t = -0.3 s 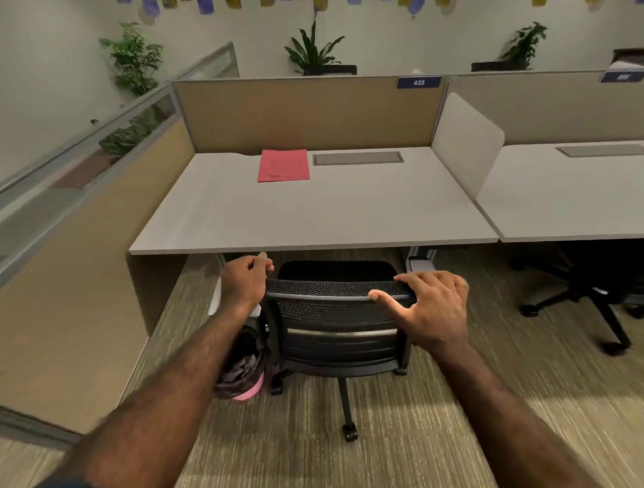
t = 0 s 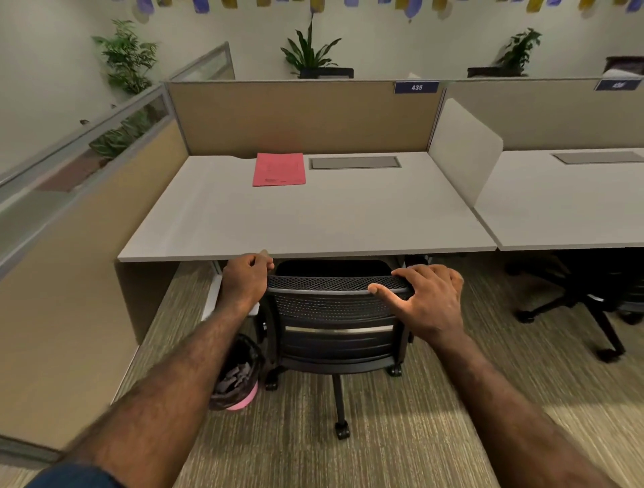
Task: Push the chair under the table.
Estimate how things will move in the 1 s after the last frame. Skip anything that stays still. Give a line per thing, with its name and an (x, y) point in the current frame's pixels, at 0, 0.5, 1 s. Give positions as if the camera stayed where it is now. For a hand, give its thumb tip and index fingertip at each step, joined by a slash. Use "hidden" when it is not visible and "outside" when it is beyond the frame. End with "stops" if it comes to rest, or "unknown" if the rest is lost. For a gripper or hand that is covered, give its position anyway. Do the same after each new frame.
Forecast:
black mesh office chair: (335, 324) (349, 290) (352, 280)
left hand: (263, 252)/(274, 266) (279, 231)/(288, 245) (283, 225)/(286, 246)
right hand: (377, 286)/(394, 275) (383, 252)/(398, 248) (385, 242)/(399, 239)

